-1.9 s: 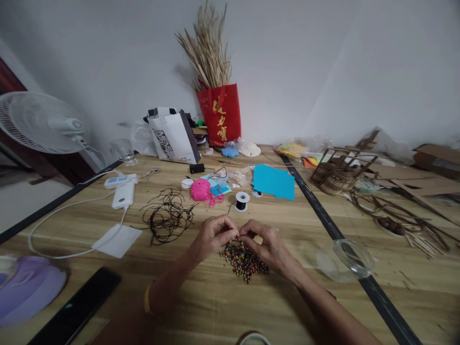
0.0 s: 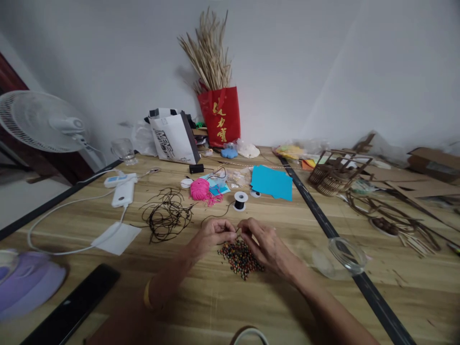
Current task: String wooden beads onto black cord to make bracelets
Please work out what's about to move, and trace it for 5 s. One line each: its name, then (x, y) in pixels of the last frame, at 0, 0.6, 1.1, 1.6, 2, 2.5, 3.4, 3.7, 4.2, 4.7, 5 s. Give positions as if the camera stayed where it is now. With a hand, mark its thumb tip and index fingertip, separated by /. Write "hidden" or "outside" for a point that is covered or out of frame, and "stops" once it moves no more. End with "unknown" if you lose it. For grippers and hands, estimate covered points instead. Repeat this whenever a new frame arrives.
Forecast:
black cord strand from spool: (226, 212) (221, 214) (217, 216) (217, 218) (218, 217) (219, 217) (229, 213) stops
left hand: (239, 237)/(235, 237) (239, 236)/(234, 236) (242, 248)/(241, 248) (243, 242)/(234, 244) (241, 238)/(234, 242) (239, 234)/(235, 237) stops

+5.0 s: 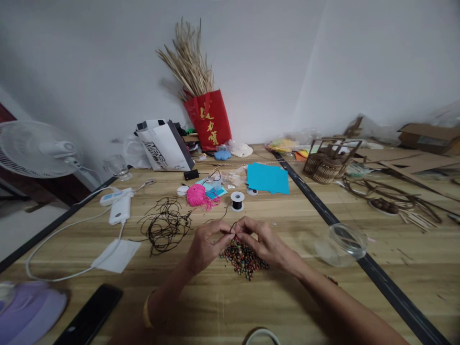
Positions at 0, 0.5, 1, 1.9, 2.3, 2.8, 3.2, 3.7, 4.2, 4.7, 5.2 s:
multicolored wooden bead bracelet: hidden (234, 237) (235, 236) (233, 239) (234, 237) (235, 237) (231, 243) (231, 245) (231, 245) (222, 255) (220, 262)
black cord strand from spool: (224, 216) (223, 215) (224, 213) (224, 213) (225, 214) (225, 213) (225, 214) (222, 217) (220, 217) (215, 220) (206, 222)
left hand: (233, 234)/(234, 237) (233, 234)/(233, 237) (232, 231)/(231, 233) (235, 232)/(229, 232) (234, 236)/(229, 234) (234, 234)/(230, 237) (233, 233)/(228, 237) (235, 236)/(229, 244) (235, 236)/(228, 244) (227, 234)/(230, 241) (224, 257)/(223, 238)
right hand: (238, 234)/(234, 237) (238, 234)/(235, 236) (245, 232)/(246, 236) (238, 235)/(235, 238) (238, 235)/(234, 233) (239, 234)/(238, 237) (238, 238)/(239, 244) (238, 240)/(240, 249) (237, 244)/(242, 253) (230, 250)/(233, 257) (228, 254)/(234, 263)

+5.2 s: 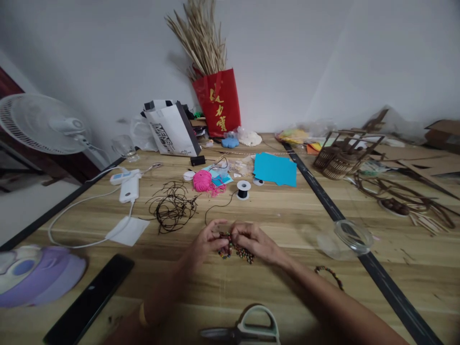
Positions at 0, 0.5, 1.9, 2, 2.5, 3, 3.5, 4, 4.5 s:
multicolored wooden bead bracelet: (225, 245) (225, 247) (215, 253) (215, 253) (210, 250) (208, 245) (204, 241) (207, 242) (207, 239)
white-handled scissors: (246, 332) (246, 332) (246, 332) (246, 332) (246, 332) (237, 333) (246, 308) (233, 256) (235, 254)
left hand: (229, 241)/(228, 223) (228, 243)/(226, 244) (228, 246)/(224, 243) (227, 245)/(224, 243) (221, 241)/(219, 242) (217, 233)/(213, 234) (213, 228)/(210, 229) (215, 229)/(212, 230) (214, 227)/(212, 226)
right hand: (234, 238)/(238, 248) (232, 240)/(235, 249) (225, 244)/(230, 246) (225, 243)/(230, 246) (227, 245)/(228, 247) (252, 338)/(240, 323) (262, 328)/(244, 308) (234, 275)/(227, 255) (236, 271)/(233, 256)

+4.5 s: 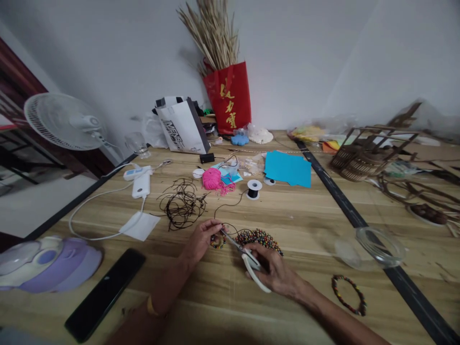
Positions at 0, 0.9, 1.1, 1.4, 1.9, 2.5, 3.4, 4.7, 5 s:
multicolored wooden bead bracelet: (217, 239) (223, 243) (225, 247) (226, 249) (227, 251) (226, 251) (220, 238) (223, 245) (224, 246)
left hand: (224, 227)/(222, 226) (230, 232)/(227, 232) (232, 235)/(231, 236) (234, 238)/(233, 239) (234, 237)/(234, 239) (237, 244)/(235, 238) (221, 229)/(221, 226) (226, 236)/(222, 230) (227, 237)/(222, 230)
right hand: (247, 274)/(243, 258) (254, 265)/(247, 248) (254, 263)/(248, 243) (254, 262)/(248, 243) (253, 263)/(245, 242) (254, 260)/(246, 241) (256, 266)/(248, 261) (250, 271)/(245, 270) (247, 271)/(243, 271)

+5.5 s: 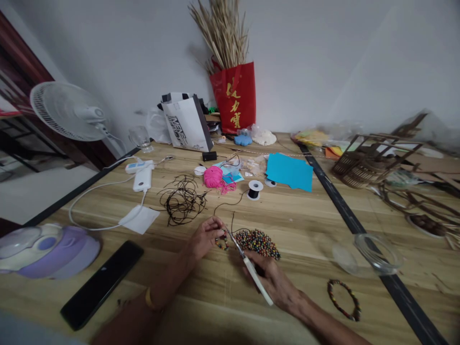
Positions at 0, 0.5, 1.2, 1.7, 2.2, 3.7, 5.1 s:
multicolored wooden bead bracelet: (221, 241) (215, 228) (227, 240) (240, 257) (256, 263) (334, 298) (338, 295)
white-handled scissors: (248, 264) (239, 284) (237, 288) stops
left hand: (224, 233)/(220, 227) (215, 224)/(214, 219) (227, 241)/(227, 232) (239, 253)/(239, 246) (243, 258)/(246, 248) (238, 245)/(237, 243) (226, 235)/(232, 230)
right hand: (243, 268)/(240, 269) (245, 292)/(235, 277) (242, 278)/(242, 279) (246, 258)/(245, 260) (266, 269)/(266, 271) (346, 289)/(340, 289) (242, 245)/(240, 246)

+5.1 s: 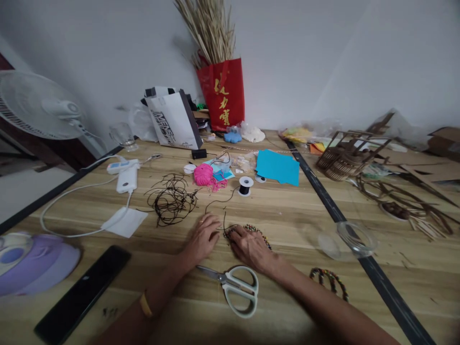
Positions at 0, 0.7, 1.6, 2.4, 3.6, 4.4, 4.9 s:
black cord strand from spool: (210, 203) (210, 203) (213, 203) (211, 204) (212, 225) (210, 213) (210, 217)
left hand: (218, 232)/(224, 227) (229, 251)/(231, 226) (236, 259)/(238, 231) (230, 245)/(231, 247) (216, 211)/(215, 212) (195, 196)/(196, 199) (225, 189)/(227, 189)
right hand: (234, 241)/(232, 242) (241, 236)/(238, 241) (250, 215)/(248, 219) (250, 215)/(248, 220) (255, 210)/(253, 215) stops

